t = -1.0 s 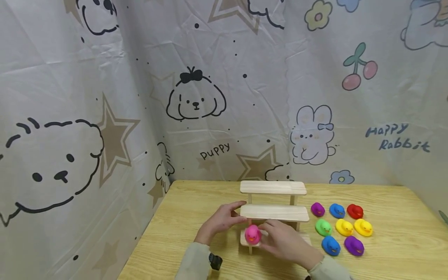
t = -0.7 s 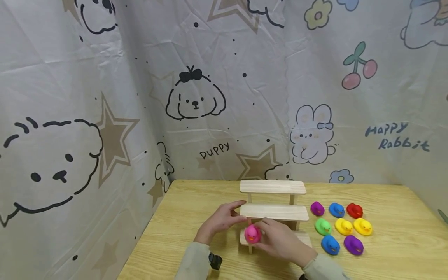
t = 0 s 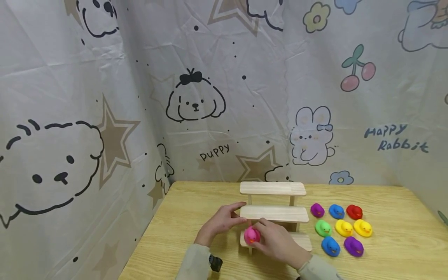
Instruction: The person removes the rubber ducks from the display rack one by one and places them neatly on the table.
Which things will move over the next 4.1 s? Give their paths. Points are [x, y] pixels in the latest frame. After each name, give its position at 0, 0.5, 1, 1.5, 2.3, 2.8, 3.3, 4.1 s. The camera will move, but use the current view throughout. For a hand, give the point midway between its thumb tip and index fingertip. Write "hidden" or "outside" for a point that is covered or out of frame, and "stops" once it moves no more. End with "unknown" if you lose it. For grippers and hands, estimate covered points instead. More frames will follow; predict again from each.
pink rubber duck: [252, 236] [260, 238] [279, 238] [314, 228] [360, 226] [371, 233] [376, 243] [376, 249]
right hand: [250, 235] [259, 236] [277, 237] [312, 228] [355, 226] [366, 233] [371, 241] [369, 249]

